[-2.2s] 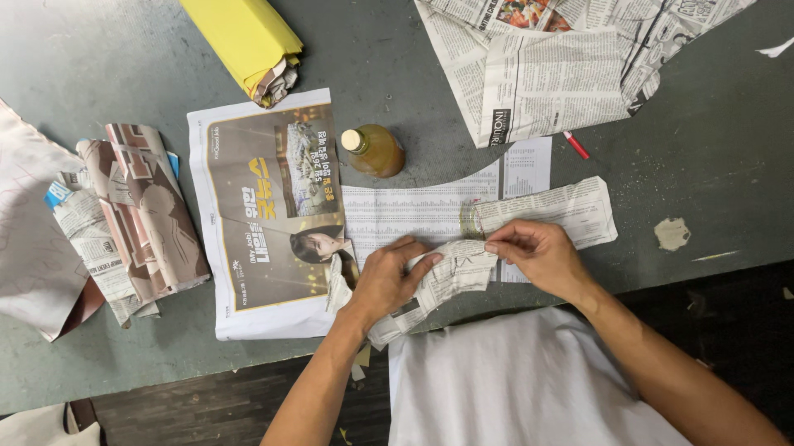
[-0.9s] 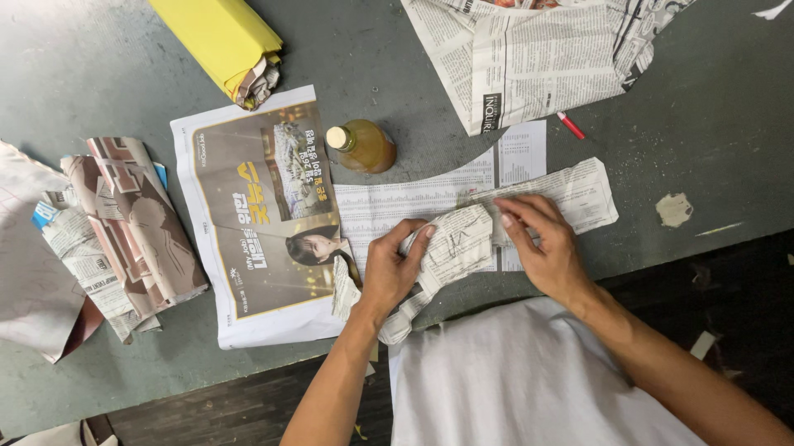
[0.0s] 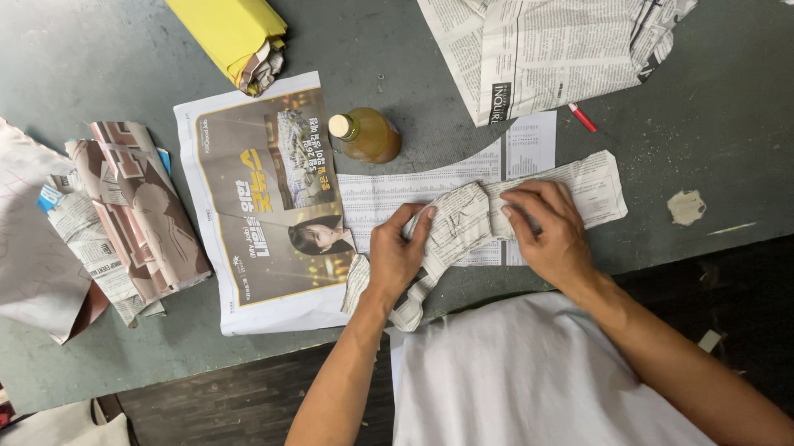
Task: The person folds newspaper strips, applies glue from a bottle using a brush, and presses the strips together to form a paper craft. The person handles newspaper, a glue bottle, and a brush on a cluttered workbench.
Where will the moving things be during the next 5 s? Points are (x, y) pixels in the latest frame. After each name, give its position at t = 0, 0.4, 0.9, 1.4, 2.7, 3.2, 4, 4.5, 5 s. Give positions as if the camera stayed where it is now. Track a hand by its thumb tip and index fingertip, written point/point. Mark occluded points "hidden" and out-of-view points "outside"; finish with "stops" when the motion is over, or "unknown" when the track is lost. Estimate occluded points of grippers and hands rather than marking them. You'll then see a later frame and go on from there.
long crumpled newspaper strip with a black bar: (419, 250) (423, 250) (402, 233) (357, 247) (361, 249) (364, 239) (360, 234) (249, 264) (333, 252)
left hand: (432, 213)/(429, 211) (433, 217)/(429, 216) (363, 214)/(356, 200) (285, 252)/(249, 241) (287, 250)/(266, 240) (295, 250)/(265, 241) (295, 254)/(279, 242) (277, 301)/(276, 294) (377, 289)/(384, 273)
right hand: (506, 212)/(505, 195) (505, 220)/(502, 197) (477, 270)/(457, 220) (437, 294)/(419, 266) (462, 283)/(440, 258) (475, 257)/(466, 218) (492, 247)/(484, 221) (474, 264)/(461, 233) (457, 283)/(439, 248)

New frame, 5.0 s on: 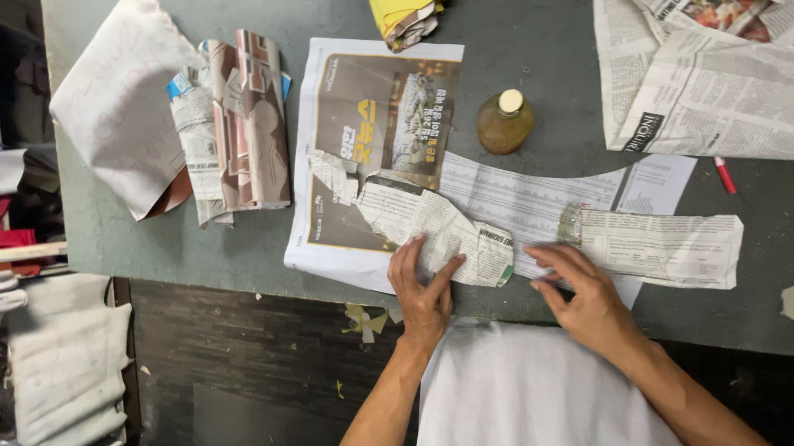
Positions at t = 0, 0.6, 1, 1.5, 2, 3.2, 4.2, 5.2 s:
long crumpled newspaper strip with a black bar: (416, 223) (433, 222) (494, 241) (480, 223) (477, 228) stops
left hand: (446, 271)/(461, 257) (451, 260)/(455, 241) (427, 229)/(432, 229) (417, 208)/(419, 209) (417, 207)/(415, 210) (424, 217)/(421, 218) stops
right hand: (531, 289)/(524, 249) (531, 262)/(517, 246) (606, 201)/(569, 211) (588, 200)/(576, 197) (582, 208)/(579, 206) (578, 209)/(584, 209) (781, 224)/outside (581, 249)/(580, 217)

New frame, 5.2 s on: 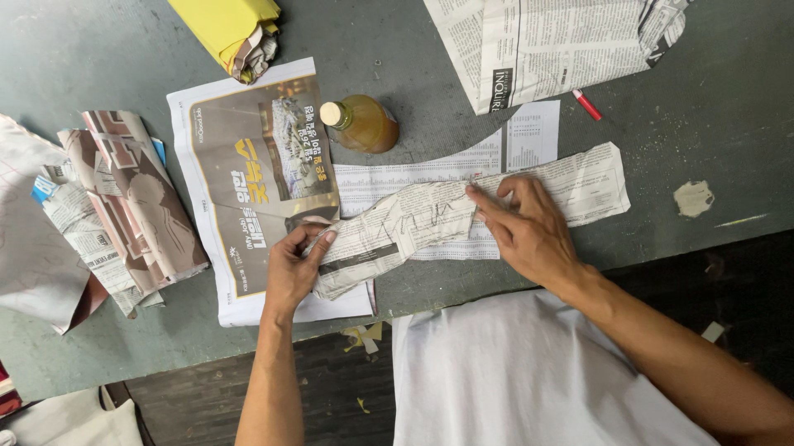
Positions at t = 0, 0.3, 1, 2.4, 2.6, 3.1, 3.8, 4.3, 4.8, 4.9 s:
long crumpled newspaper strip with a black bar: (392, 230) (394, 232) (388, 236) (391, 245) (391, 247) (390, 254) (391, 249) (393, 235) stops
left hand: (333, 236)/(333, 234) (334, 240)/(332, 231) (425, 211)/(413, 186) (412, 219)/(413, 212) (414, 231)/(415, 223) (422, 249)/(421, 241) (418, 242)/(414, 234) (416, 206)/(415, 198) stops
right hand: (481, 220)/(468, 191) (502, 201)/(496, 173) (492, 206)/(491, 184) (477, 216)/(485, 215) (479, 227)/(489, 231) (486, 237)/(492, 241) (475, 244)/(481, 236) (498, 192)/(496, 182) (479, 234)/(469, 209) (477, 236)/(467, 210)

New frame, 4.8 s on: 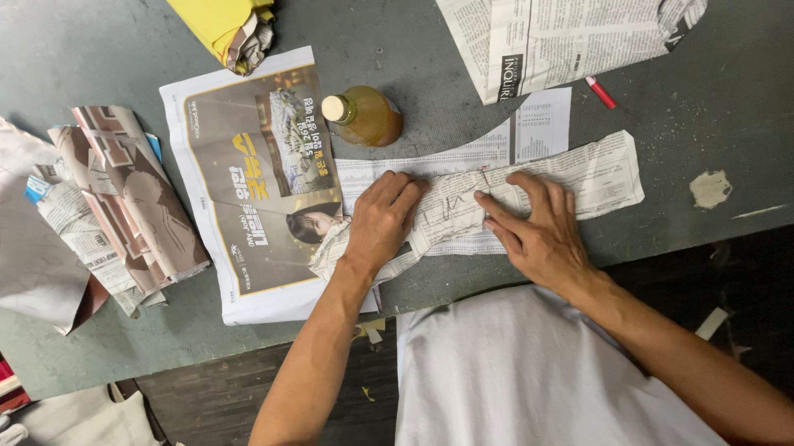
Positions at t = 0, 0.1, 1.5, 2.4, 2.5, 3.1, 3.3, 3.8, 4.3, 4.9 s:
left hand: (423, 195)/(420, 190) (423, 195)/(421, 190) (420, 197)/(420, 190) (417, 201)/(421, 191) (417, 201)/(422, 190) (445, 214)/(443, 198) (457, 229)/(468, 200) stops
right hand: (488, 227)/(478, 201) (486, 229)/(476, 202) (483, 229)/(479, 191) (482, 225)/(480, 185) (482, 225)/(480, 185) (509, 205)/(501, 180) (511, 205)/(493, 181) (514, 205)/(488, 182) stops

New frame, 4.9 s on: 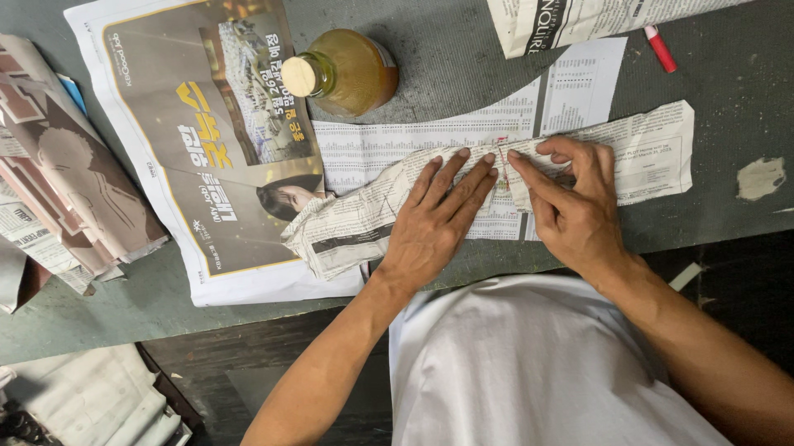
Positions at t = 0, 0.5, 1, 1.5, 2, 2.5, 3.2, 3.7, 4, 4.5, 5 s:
left hand: (468, 206)/(493, 172) (464, 207)/(489, 173) (454, 209)/(473, 176) (461, 209)/(474, 176) (454, 214)/(478, 179) (449, 213)/(485, 183) (445, 214)/(487, 182) stops
right hand: (538, 185)/(509, 158) (540, 182)/(511, 157) (540, 181)/(507, 158) (548, 182)/(501, 163) (543, 169)/(533, 132) (528, 181)/(516, 157) (539, 186)/(504, 162) (542, 194)/(495, 159) stops

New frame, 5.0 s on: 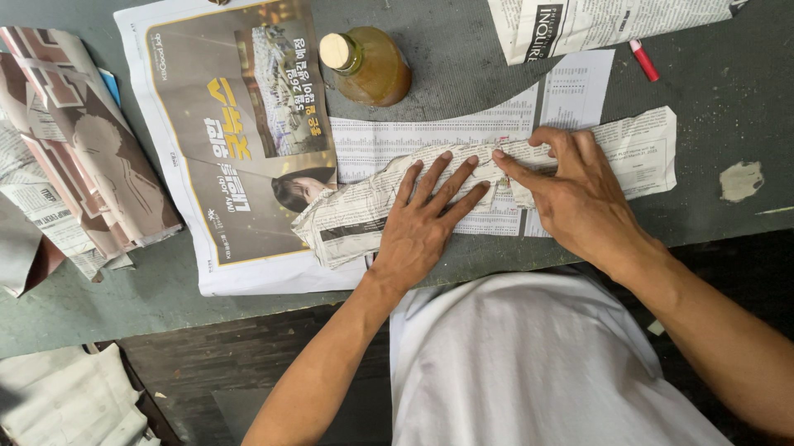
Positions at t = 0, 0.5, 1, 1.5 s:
right hand: (539, 194)/(495, 161) (537, 179)/(514, 149) (541, 187)/(507, 164) (524, 215)/(506, 170)

